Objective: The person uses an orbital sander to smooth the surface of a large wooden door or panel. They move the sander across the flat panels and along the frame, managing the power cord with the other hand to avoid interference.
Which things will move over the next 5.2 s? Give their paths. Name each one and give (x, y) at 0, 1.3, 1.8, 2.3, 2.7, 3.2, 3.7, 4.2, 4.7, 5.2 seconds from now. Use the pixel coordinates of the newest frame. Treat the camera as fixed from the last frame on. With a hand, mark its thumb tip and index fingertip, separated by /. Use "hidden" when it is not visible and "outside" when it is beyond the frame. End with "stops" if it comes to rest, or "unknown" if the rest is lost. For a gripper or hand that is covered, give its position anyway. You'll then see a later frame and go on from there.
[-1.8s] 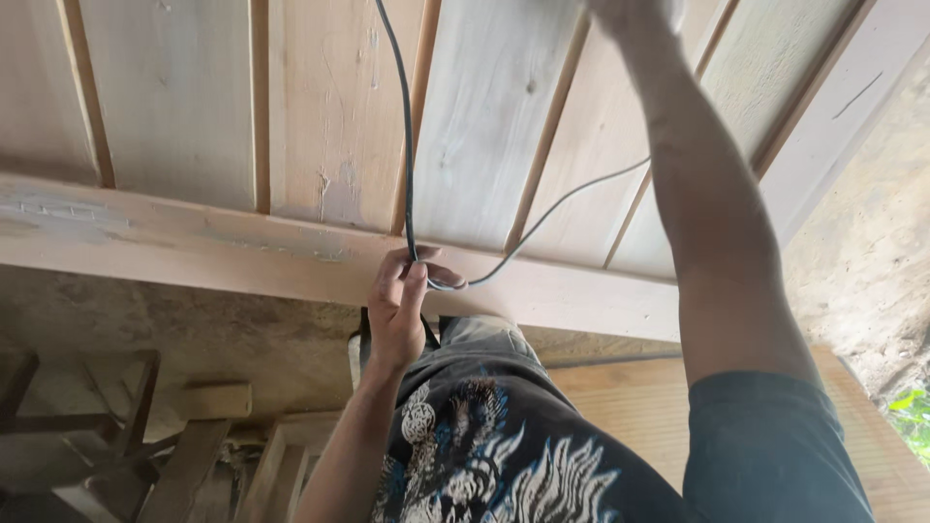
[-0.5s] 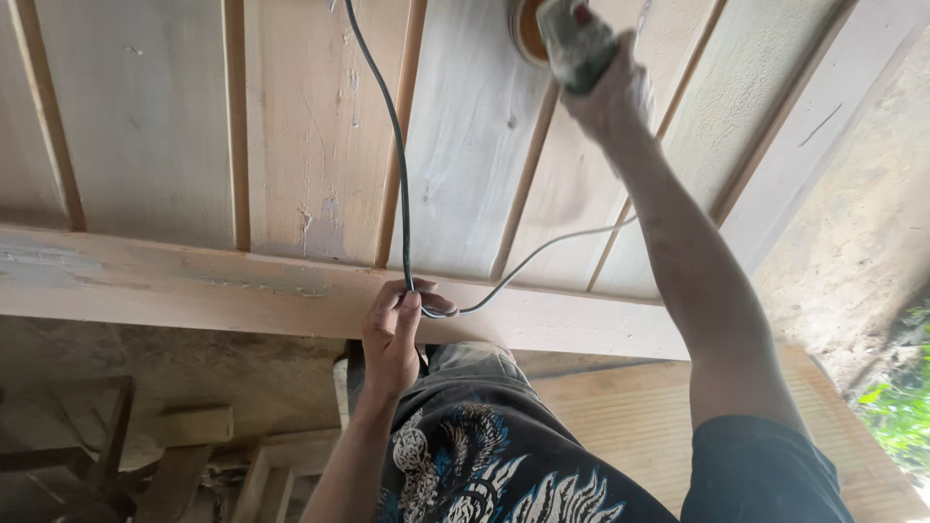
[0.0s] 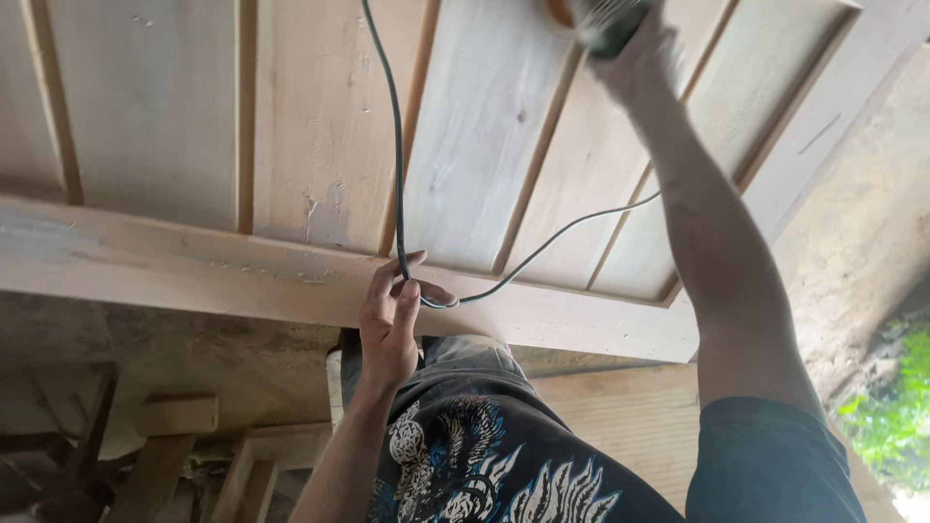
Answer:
green and grey sander with orange disc: (607, 20) (451, 93) (446, 188) (469, 148) (468, 118) (518, 101) (549, 16) outside outside outside
black power cord: (404, 270) (336, 270) (344, 267) (349, 268) (362, 267) (376, 272) (347, 276) (339, 265) (342, 261) (362, 262)
left hand: (410, 281)/(421, 257) (328, 281)/(346, 262) (338, 278)/(356, 259) (348, 275)/(364, 256) (358, 276)/(374, 259) (373, 277)/(388, 277) (368, 277)/(390, 293) (363, 259)/(382, 284) (366, 261)/(381, 287) (389, 264)/(404, 291)
right hand: (587, 54)/(642, 3) (458, 134)/(483, 86) (456, 203)/(463, 176) (481, 168)/(495, 123) (471, 159)/(497, 120) (513, 134)/(547, 92) (539, 57)/outside outside outside (617, 24)/outside

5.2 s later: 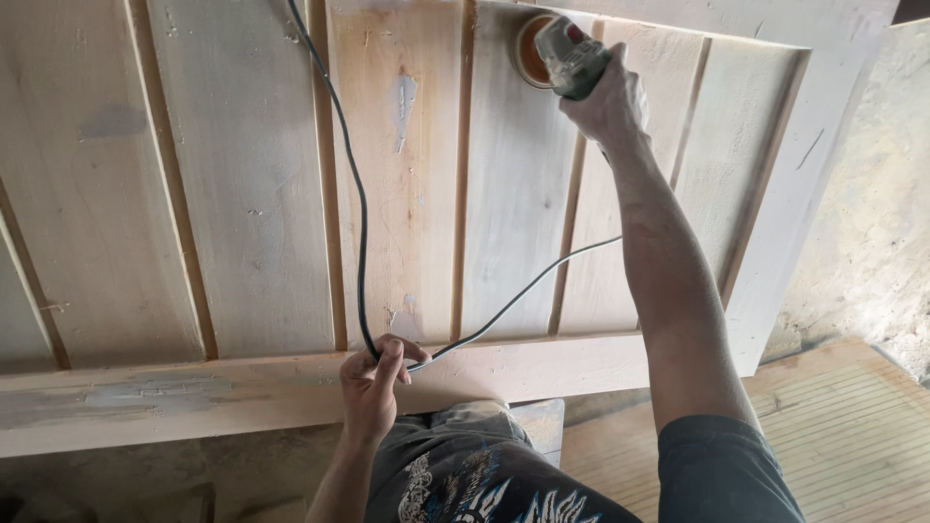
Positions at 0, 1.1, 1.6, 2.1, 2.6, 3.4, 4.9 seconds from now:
green and grey sander with orange disc: (573, 62) (500, 49) (593, 64) (536, 53) (521, 103) (539, 69) (530, 52)
black power cord: (371, 347) (372, 344) (379, 342) (373, 337) (385, 330) (387, 345) (380, 346)
left hand: (394, 345)/(413, 367) (391, 340)/(417, 359) (401, 337)/(425, 351) (395, 336)/(419, 350) (408, 330)/(430, 348) (409, 332)/(431, 350) (399, 338)/(423, 358)
right hand: (571, 102)/(603, 60) (508, 94)/(538, 36) (579, 95)/(620, 59) (537, 96)/(566, 48) (523, 141)/(548, 93) (532, 103)/(583, 42) (530, 91)/(563, 40)

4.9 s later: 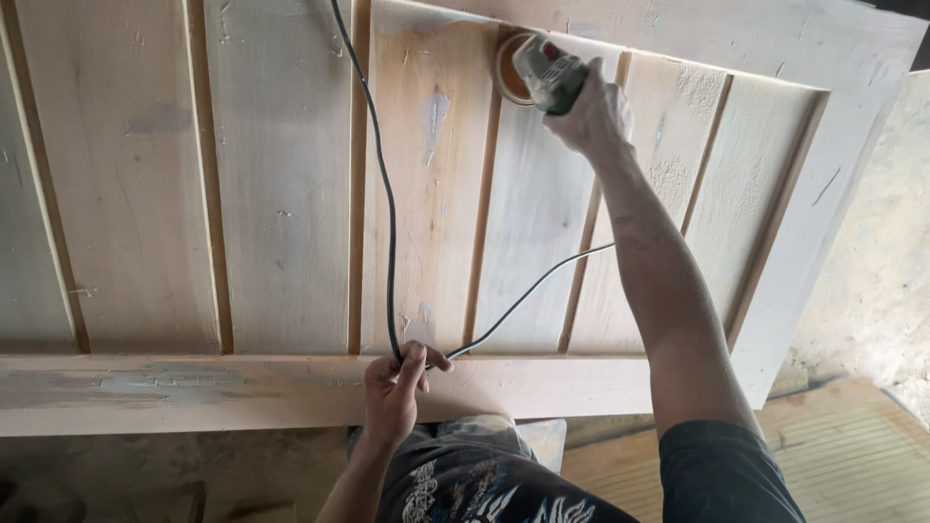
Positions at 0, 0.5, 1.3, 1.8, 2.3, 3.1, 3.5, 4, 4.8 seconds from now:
green and grey sander with orange disc: (549, 77) (558, 213) (548, 154) (590, 155) (546, 253) (474, 230) (500, 149) (452, 229) (439, 265)
black power cord: (397, 354) (394, 339) (424, 340) (444, 343) (428, 327) (387, 328) (383, 326) (365, 335) (383, 341)
left hand: (415, 347)/(437, 367) (399, 350)/(435, 367) (432, 345)/(462, 358) (451, 351)/(479, 365) (435, 338)/(464, 333) (381, 340)/(402, 320) (378, 337)/(396, 314) (356, 339)/(375, 309) (372, 347)/(388, 317)
right hand: (548, 114)/(581, 67) (555, 227)/(576, 214) (541, 189)/(565, 161) (609, 146)/(595, 146) (553, 258)/(567, 234) (492, 252)/(491, 210) (496, 182)/(518, 150) (458, 252)/(469, 218) (448, 291)/(459, 258)

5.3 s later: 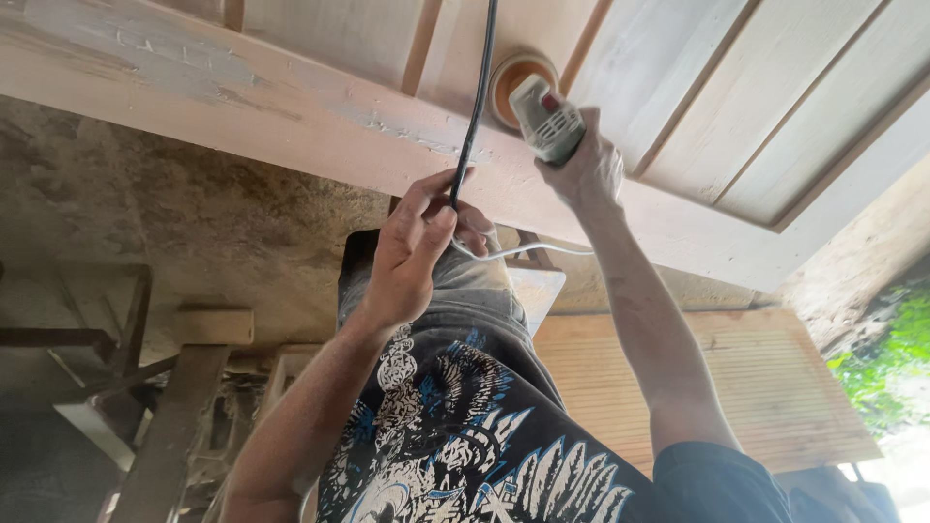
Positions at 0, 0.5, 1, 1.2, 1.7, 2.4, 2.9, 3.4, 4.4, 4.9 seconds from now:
green and grey sander with orange disc: (549, 123) (511, 98) (567, 126) (576, 119) (508, 90) (581, 58) (573, 53) (512, 97) (559, 9) (551, 0)
black power cord: (453, 199) (463, 190) (475, 202) (478, 204) (458, 191) (454, 194) (468, 197) (464, 196) (449, 198) (429, 213)
left hand: (448, 206)/(468, 168) (456, 198)/(473, 159) (467, 210)/(485, 174) (472, 213)/(489, 178) (451, 203)/(467, 163) (450, 205)/(469, 170) (461, 208)/(480, 172) (454, 207)/(474, 172) (440, 212)/(463, 174) (427, 233)/(444, 177)
right hand: (540, 153)/(577, 115) (510, 136)/(542, 96) (557, 155)/(594, 118) (565, 149)/(603, 115) (509, 131)/(543, 89) (571, 90)/(617, 38) (568, 86)/(612, 39) (525, 126)/(554, 80) (556, 58)/outside (547, 53)/(575, 5)

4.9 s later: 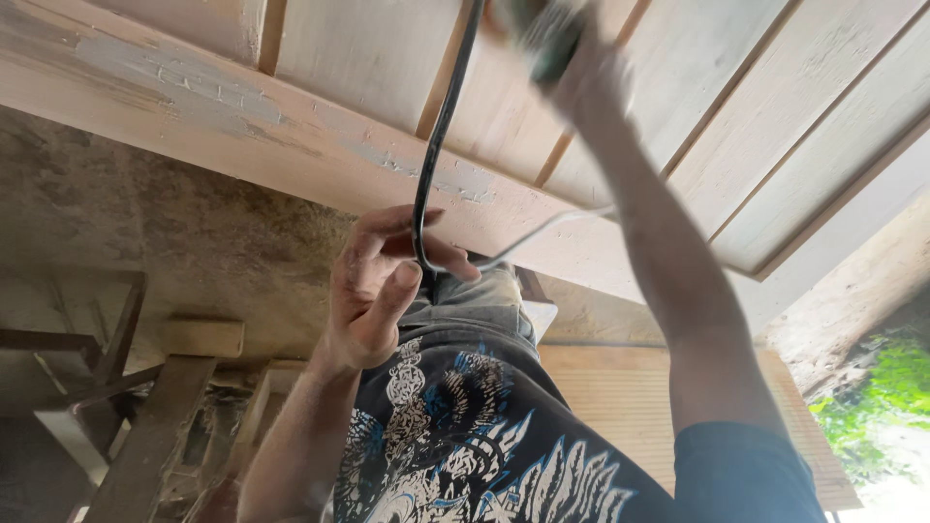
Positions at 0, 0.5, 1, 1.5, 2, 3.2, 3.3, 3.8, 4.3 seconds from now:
green and grey sander with orange disc: (545, 35) (554, 25) (537, 120) (571, 35) (582, 74) outside outside (529, 102) outside
black power cord: (418, 247) (429, 259) (465, 269) (451, 252) (456, 265) (423, 284) (407, 296) (403, 289) (435, 337)
left hand: (415, 267)/(434, 213) (424, 275)/(442, 213) (463, 294)/(474, 264) (444, 264)/(460, 247) (461, 300)/(468, 272) (408, 304)/(447, 317) (392, 301)/(432, 320) (419, 334)/(438, 285) (466, 390)/(484, 376)
right hand: (539, 84)/(568, 41) (544, 69)/(593, 8) (545, 149)/(566, 112) (551, 82)/(610, 21) (577, 106)/(615, 71) outside outside (548, 130)/(571, 87) (638, 27)/outside

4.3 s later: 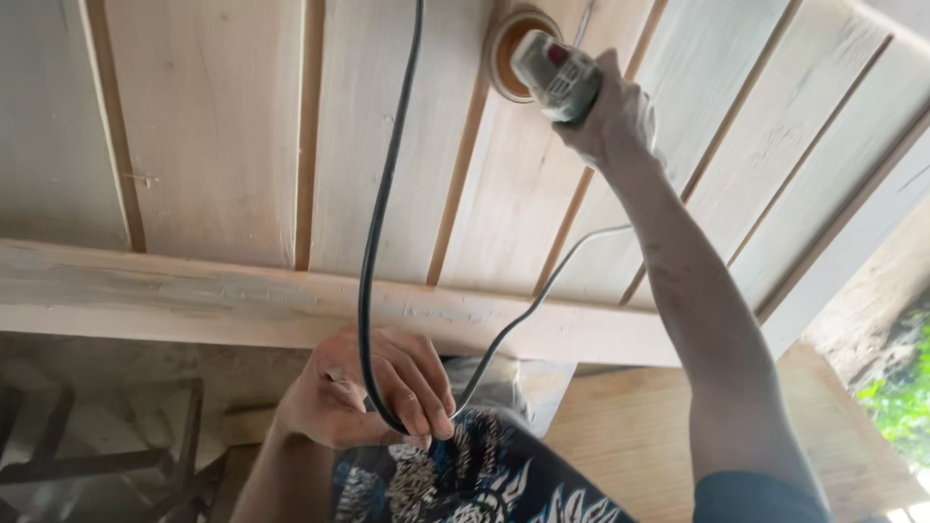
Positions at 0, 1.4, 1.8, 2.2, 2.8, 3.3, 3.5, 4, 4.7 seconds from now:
green and grey sander with orange disc: (559, 78) outside outside outside outside outside outside outside (565, 31)
black power cord: (372, 389) (378, 352) (375, 342) (390, 342) (386, 335) (395, 339) (398, 339) (389, 332) (408, 337)
left hand: (404, 431)/(412, 416) (412, 408)/(408, 398) (415, 401)/(410, 392) (430, 400)/(424, 395) (430, 389)/(424, 390) (436, 392)/(430, 388) (437, 389)/(433, 387) (421, 374)/(420, 376) (436, 376)/(435, 377)
right hand: (560, 107)/(596, 55) (587, 8)/outside outside (631, 14)/outside outside (623, 34)/outside (622, 35)/outside (560, 15)/outside (560, 80)/(600, 39)

